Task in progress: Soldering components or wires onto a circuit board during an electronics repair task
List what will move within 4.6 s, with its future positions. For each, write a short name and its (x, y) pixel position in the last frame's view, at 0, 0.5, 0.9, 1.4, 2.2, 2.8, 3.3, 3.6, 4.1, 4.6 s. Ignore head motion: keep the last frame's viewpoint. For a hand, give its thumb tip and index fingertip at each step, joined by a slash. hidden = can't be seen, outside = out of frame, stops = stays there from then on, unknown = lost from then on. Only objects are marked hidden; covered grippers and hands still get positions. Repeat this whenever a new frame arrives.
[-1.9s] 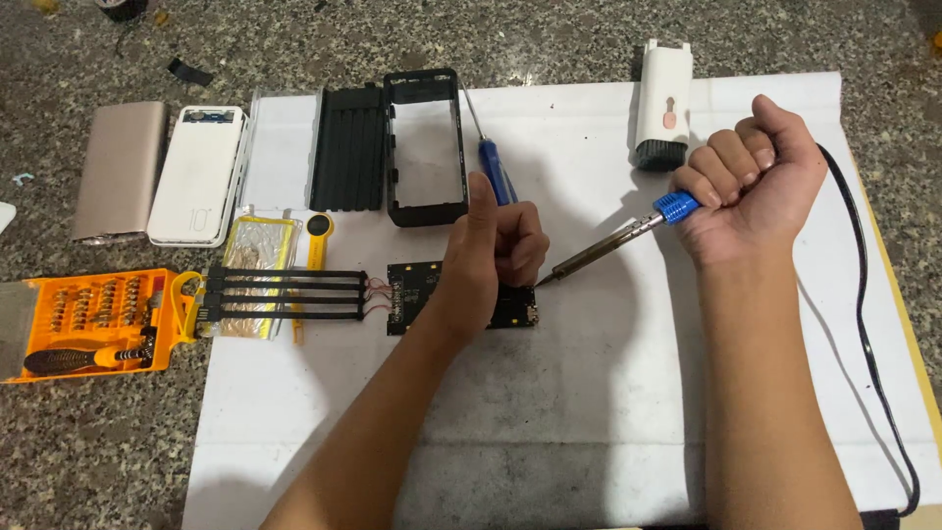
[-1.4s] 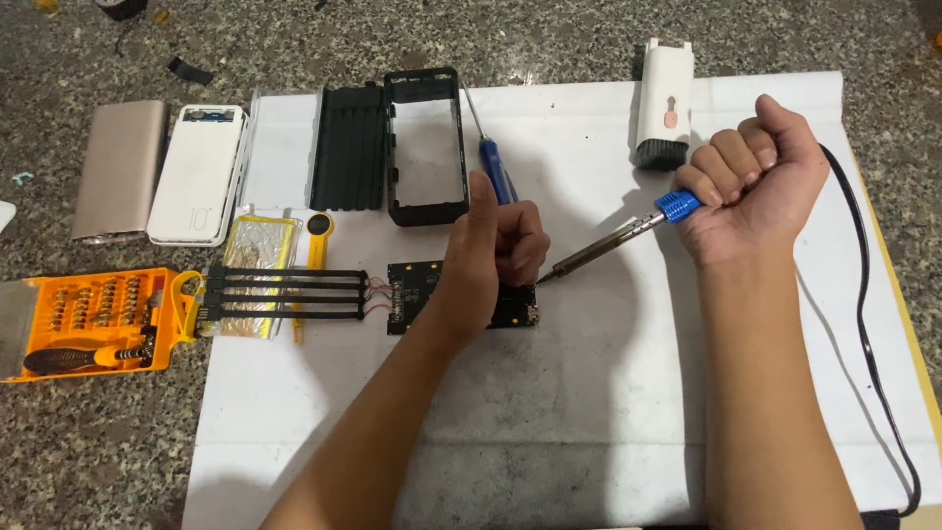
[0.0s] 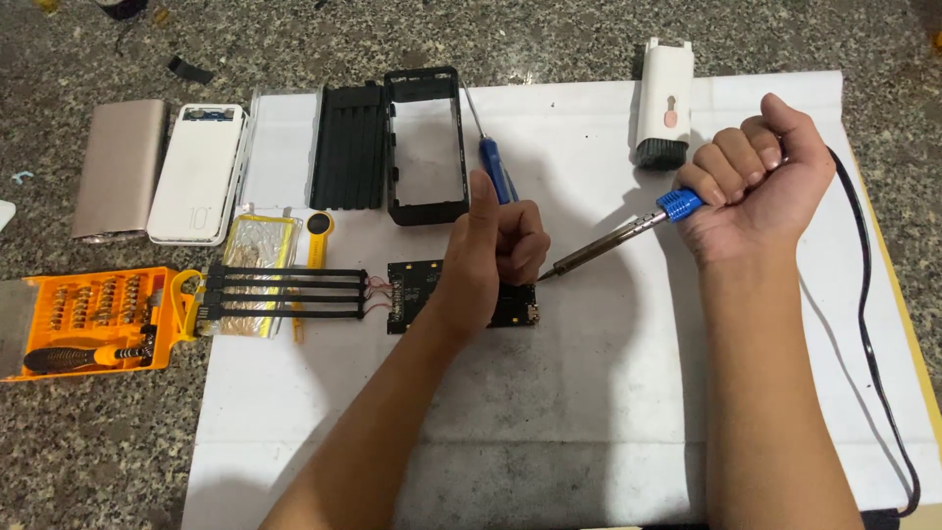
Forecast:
left hand: (480, 181)/(513, 264) (478, 180)/(511, 264) (478, 183)/(513, 259) (480, 180)/(513, 265) (480, 181)/(513, 264) (476, 180)/(510, 262) (444, 170)/(489, 248) (473, 171)/(505, 261) (500, 181)/(520, 270) (547, 217)/(516, 298)
right hand: (763, 106)/(771, 169) (759, 104)/(769, 166) (761, 105)/(769, 168) (763, 107)/(772, 167) (759, 105)/(770, 167) (736, 107)/(758, 166) (734, 106)/(757, 167) (729, 107)/(752, 167) stops

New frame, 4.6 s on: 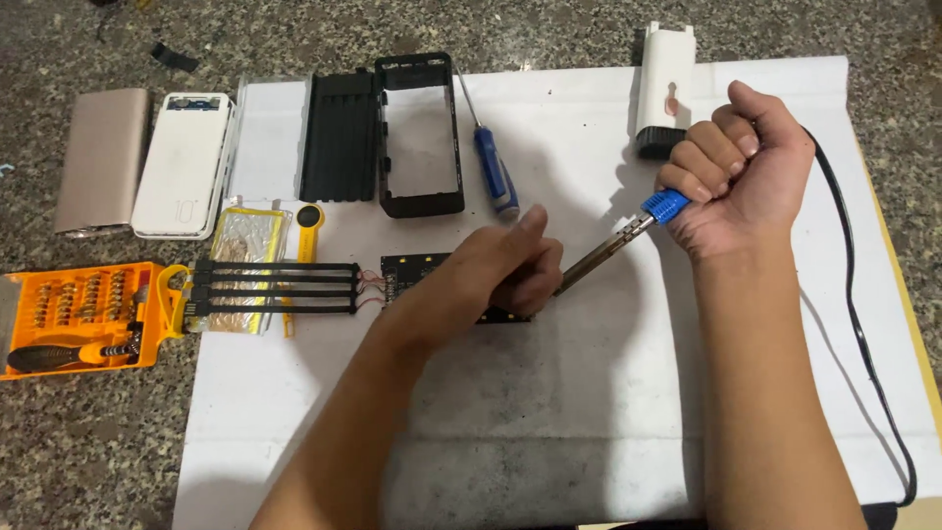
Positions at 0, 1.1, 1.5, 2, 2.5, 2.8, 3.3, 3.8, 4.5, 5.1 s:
thin silver solder wire: hidden hidden hidden hidden hidden hidden (466, 281) (478, 292) (511, 298) (501, 300)
left hand: (545, 211)/(513, 294) (548, 267)/(494, 303) (537, 255)/(488, 302) (542, 260)/(493, 305) (542, 263)/(498, 309) (546, 270)/(529, 308) (542, 273)/(516, 288) (530, 331)/(505, 310) (502, 291)/(517, 286) (508, 318)/(522, 299)

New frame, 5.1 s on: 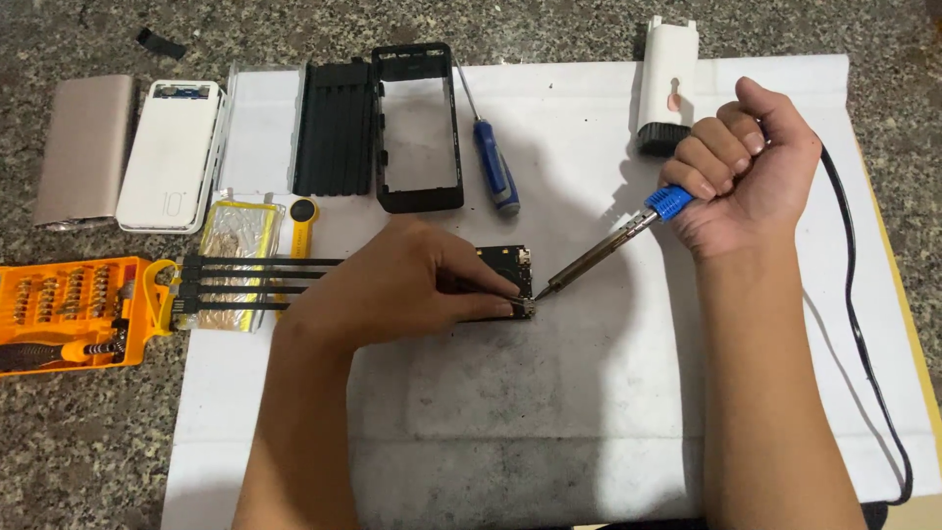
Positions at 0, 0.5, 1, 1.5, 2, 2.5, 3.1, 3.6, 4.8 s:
left hand: (507, 316)/(522, 297) (500, 310)/(511, 293) (497, 309)/(508, 296) (497, 310)/(508, 297) (499, 309)/(510, 302) (497, 313)/(511, 306) (492, 310)/(511, 308) (488, 311)/(509, 306) (501, 304)/(500, 314)

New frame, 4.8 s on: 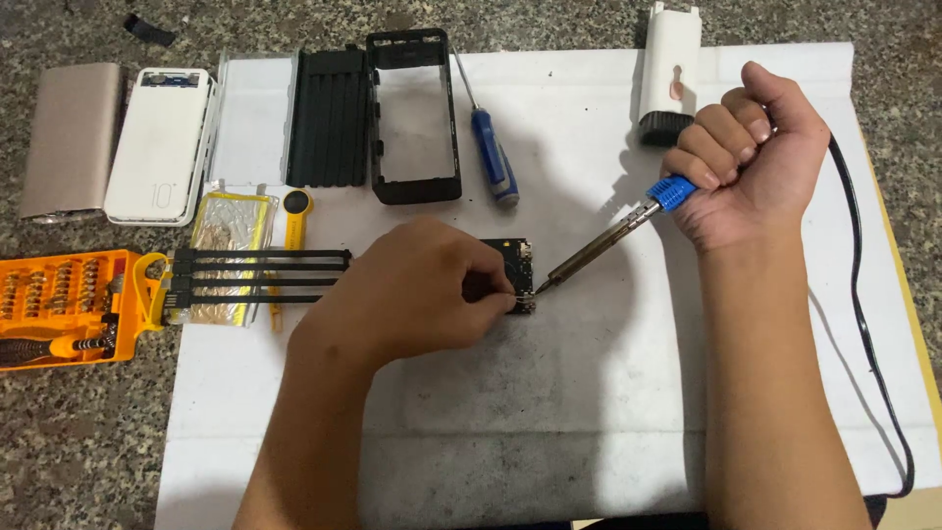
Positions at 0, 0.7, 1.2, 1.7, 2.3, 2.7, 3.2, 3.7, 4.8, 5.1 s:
left hand: (500, 298)/(499, 308) (507, 301)/(504, 316) (506, 301)/(501, 319) (514, 304)/(504, 322) (522, 306)/(499, 318) (523, 309)/(500, 316) (524, 305)/(498, 318) (517, 304)/(500, 318) (525, 303)/(504, 316) (527, 302)/(504, 320)

